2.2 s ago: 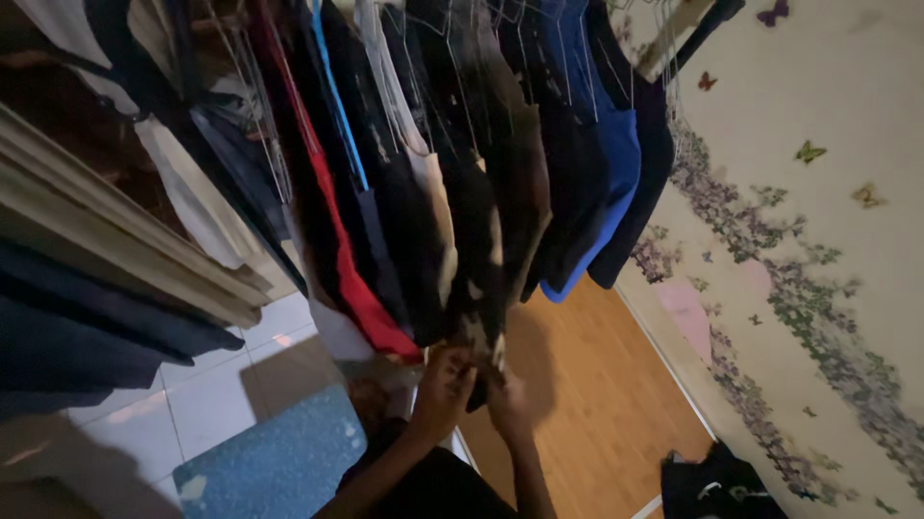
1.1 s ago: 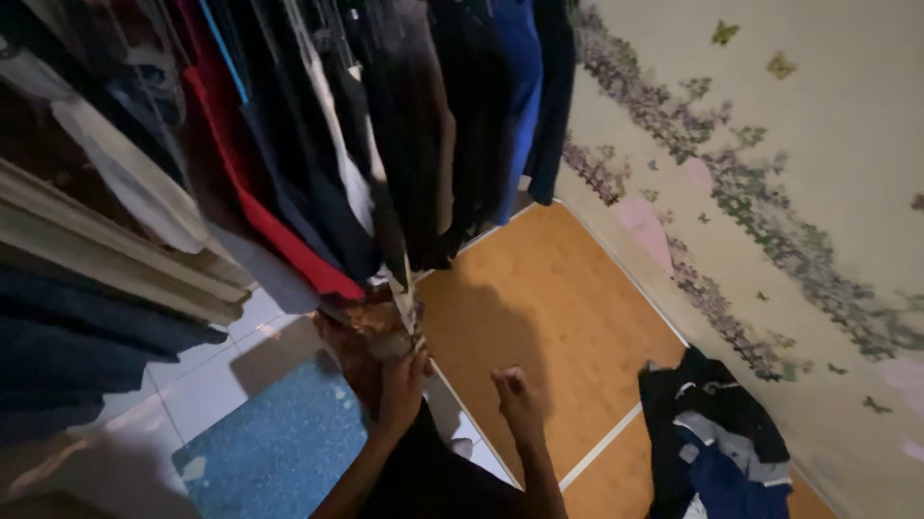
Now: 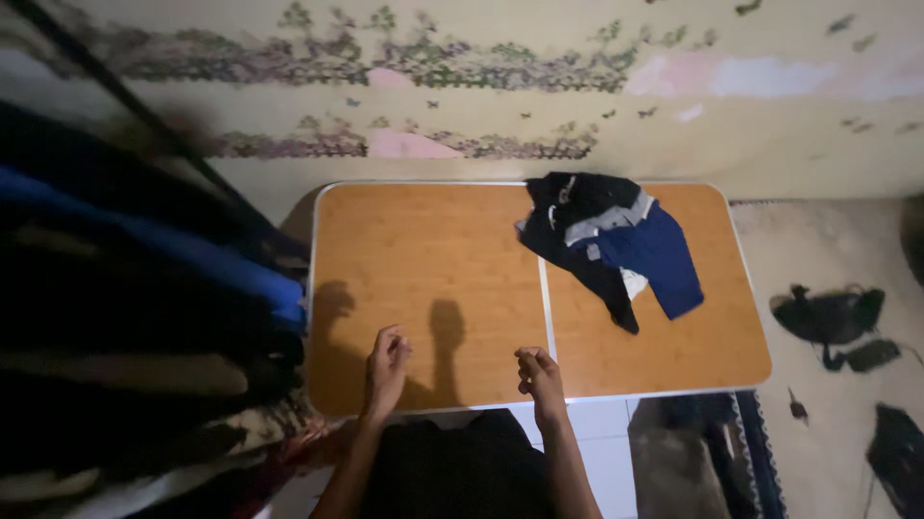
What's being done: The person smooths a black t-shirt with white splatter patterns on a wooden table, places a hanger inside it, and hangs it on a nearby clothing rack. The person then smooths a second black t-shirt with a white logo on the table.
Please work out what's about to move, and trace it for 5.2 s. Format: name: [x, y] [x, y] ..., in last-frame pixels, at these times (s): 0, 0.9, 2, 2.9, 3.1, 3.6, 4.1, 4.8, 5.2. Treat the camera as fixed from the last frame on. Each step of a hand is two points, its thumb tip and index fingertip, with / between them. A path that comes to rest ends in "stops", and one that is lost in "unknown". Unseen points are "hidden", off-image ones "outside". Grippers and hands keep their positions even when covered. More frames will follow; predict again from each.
black t-shirt with white logo: [570, 216] [570, 216] [563, 215] [561, 249] [559, 246] [561, 247] [563, 245] [531, 272] [521, 298]
pile of gray, navy and white clothes: [642, 248] [642, 248] [649, 242] [654, 260] [657, 255] [661, 251] [663, 247] [633, 237] [618, 243]
left hand: [405, 341]/[402, 330] [530, 291]/[524, 281] [548, 253]/[541, 238] [553, 299]/[535, 278] [554, 297]/[535, 275] [556, 295]/[535, 275] [557, 266]/[550, 251] [538, 294]/[537, 290] [509, 325]/[502, 305]
right hand: [523, 354]/[518, 356] [625, 299]/[619, 301] [588, 225]/[597, 211] [604, 272]/[608, 264] [605, 268]/[609, 268] [604, 265]/[609, 264] [602, 248]/[623, 235] [607, 265]/[613, 248] [593, 278]/[603, 267]

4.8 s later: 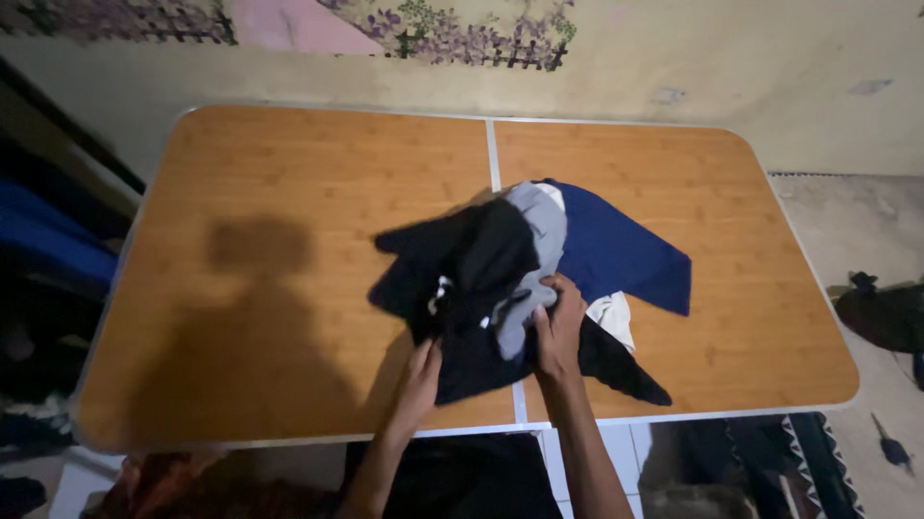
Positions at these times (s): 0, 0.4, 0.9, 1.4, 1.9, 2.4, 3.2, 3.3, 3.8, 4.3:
black t-shirt with white logo: [462, 288] [438, 333] [354, 387] [380, 377] [381, 358] [378, 380] [327, 399] [302, 410] [351, 451] [314, 471]
pile of gray, navy and white clothes: [585, 259] [558, 274] [574, 290] [541, 292] [560, 206] [584, 219] stops
left hand: [436, 343]/[443, 331] [382, 395]/[379, 360] [277, 385]/[265, 363] [389, 372]/[354, 339] [385, 380]/[363, 356] [362, 366]/[342, 376] [191, 370]/[191, 332] [190, 386]/[173, 350] [352, 486]/[374, 459] [148, 426]/[95, 375]
right hand: [536, 310]/[549, 279] [517, 326]/[535, 306] [643, 306]/[647, 285] [470, 346]/[496, 291] [560, 222]/[570, 189] [517, 341]/[532, 302] [619, 361]/[629, 335] [585, 356]/[618, 323] [376, 372]/[369, 329] [463, 381]/[451, 346]

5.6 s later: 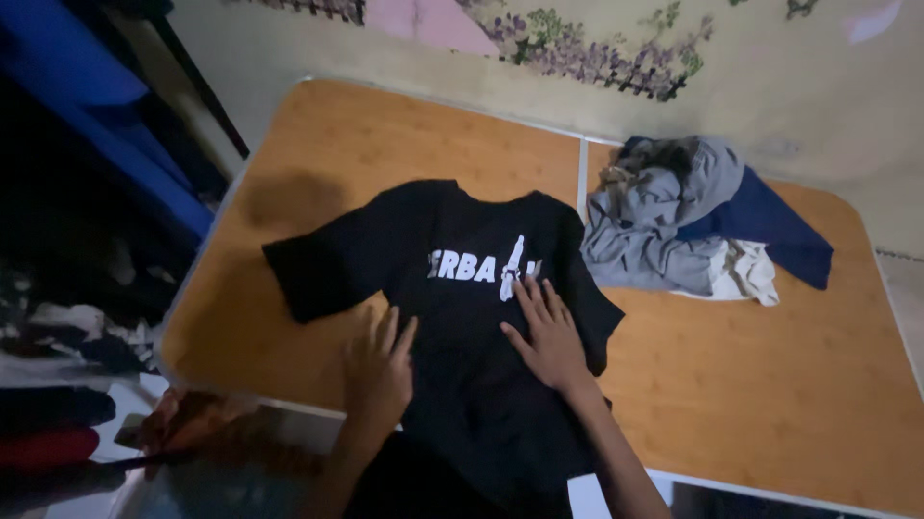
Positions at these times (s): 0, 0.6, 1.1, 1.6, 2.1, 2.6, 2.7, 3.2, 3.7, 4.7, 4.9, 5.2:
black t-shirt with white logo: [469, 317] [462, 332] [456, 328] [458, 325] [443, 306] [437, 288] [435, 288] [438, 287] [440, 283] [449, 284] [451, 278] [442, 268]
left hand: [403, 364]/[409, 322] [405, 399]/[377, 366] [377, 425]/[361, 425] [327, 400]/[306, 381] [360, 232]/[331, 205] [350, 227]/[318, 197] [350, 227]/[320, 198] [351, 226]/[321, 198] [352, 225]/[322, 196] [355, 224]/[312, 211] [446, 219]/[414, 205] [527, 228]/[507, 195]
right hand: [506, 327]/[521, 282] [509, 394]/[533, 336] [575, 434]/[580, 429] [609, 428]/[618, 392] [505, 260]/[519, 223] [467, 226]/[492, 190] [468, 225]/[491, 191] [469, 222]/[493, 189] [472, 224]/[495, 190] [523, 275]/[523, 240] [572, 224]/[587, 199] [585, 205]/[587, 198]

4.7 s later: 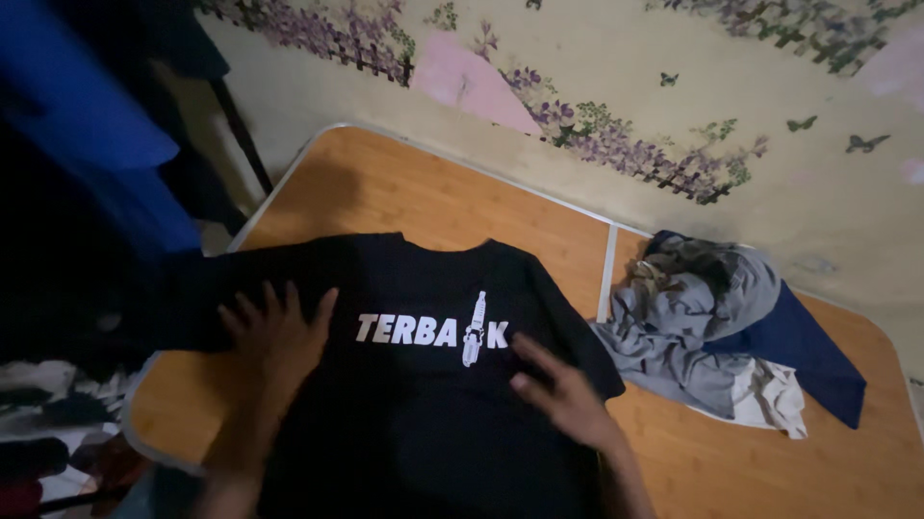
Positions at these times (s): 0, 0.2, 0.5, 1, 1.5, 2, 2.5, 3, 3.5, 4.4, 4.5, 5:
black t-shirt with white logo: [430, 378] [434, 369] [427, 351] [426, 352] [432, 363] [431, 371] [429, 366] [429, 362] [429, 371] [458, 458] stops
left hand: [334, 298]/[290, 275] [435, 305]/[403, 281] [526, 319]/[508, 278] [518, 323]/[505, 282] [456, 299]/[449, 276] [359, 283]/[337, 242] [357, 280]/[334, 239] [357, 271]/[332, 230] [356, 270]/[335, 233] [365, 422]/[330, 385] [342, 415]/[321, 386] [329, 385]/[314, 379]
right hand: [515, 380]/[520, 333] [577, 320]/[596, 293] [593, 295]/[596, 288] [628, 235]/[640, 224] [547, 288]/[555, 260] [546, 289]/[554, 255] [547, 282]/[558, 252] [542, 265]/[555, 234] [545, 276]/[552, 245] [545, 334]/[549, 313] stops

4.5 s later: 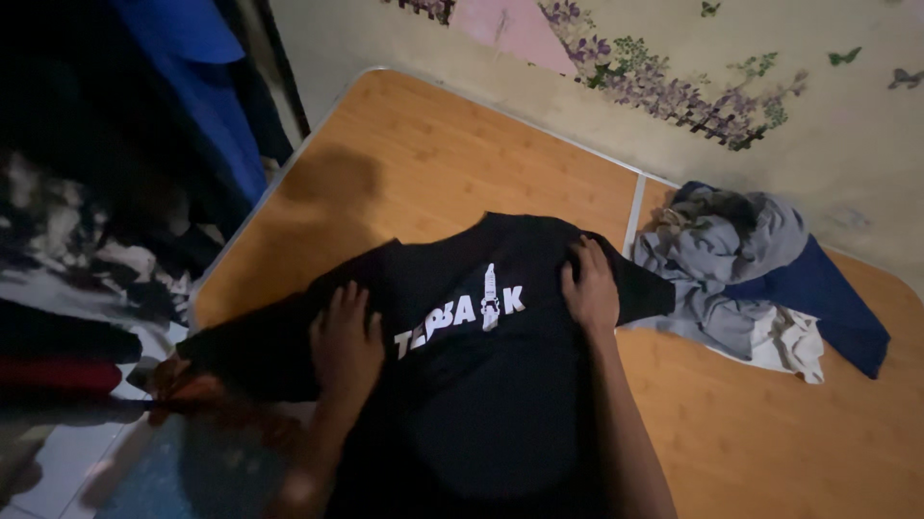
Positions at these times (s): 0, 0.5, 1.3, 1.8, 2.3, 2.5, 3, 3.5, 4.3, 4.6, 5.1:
black t-shirt with white logo: [476, 363] [477, 365] [565, 435] [550, 475] [604, 441] [613, 414] [616, 427] [543, 308] [515, 315] [511, 321] [506, 332]
left hand: [375, 309]/[359, 283] [367, 278]/[354, 272] [578, 398]/[586, 394] [622, 442]/[677, 414] [472, 292]/[480, 271] [476, 237]/[464, 219] [390, 211]/[381, 168] [471, 282]/[462, 270] [504, 451]/[504, 463] [440, 431]/[454, 411] [430, 429]/[423, 431]
right hand: [567, 263]/[574, 243] [568, 263]/[574, 246] [616, 384]/[602, 374] outside/[626, 480] [798, 434]/[771, 423] [893, 419]/[890, 396] outside [579, 358]/[585, 329] [581, 459]/[567, 448] [621, 465]/[606, 447] [583, 486]/[599, 461]

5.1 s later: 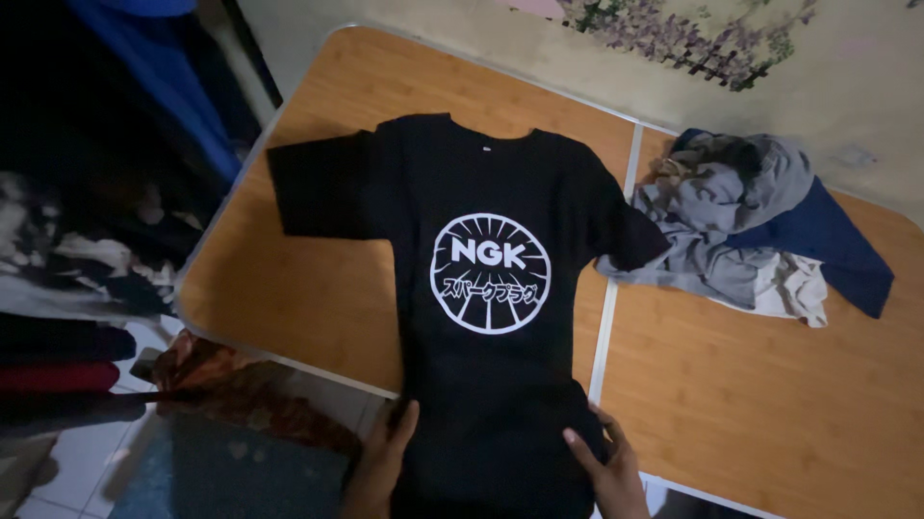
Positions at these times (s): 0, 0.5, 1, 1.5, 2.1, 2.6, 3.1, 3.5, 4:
black t-shirt with white logo: [488, 296] [501, 306] [491, 304] [478, 304] [493, 300] [470, 274] stops
left hand: [418, 393]/[413, 399] [413, 422]/[413, 445] [411, 406]/[411, 425] [310, 412]/[289, 413] [392, 210]/[361, 177] [340, 199]/[315, 156] [386, 172]/[357, 135] [382, 164]/[356, 125] [380, 161]/[353, 124]
right hand: [571, 435]/[586, 411] [610, 426]/[629, 408] [584, 390]/[585, 387] [612, 409]/[619, 399] [635, 243]/[650, 230] [667, 182]/[667, 176] [552, 201]/[560, 168] [592, 191]/[609, 161] [579, 171]/[598, 137]

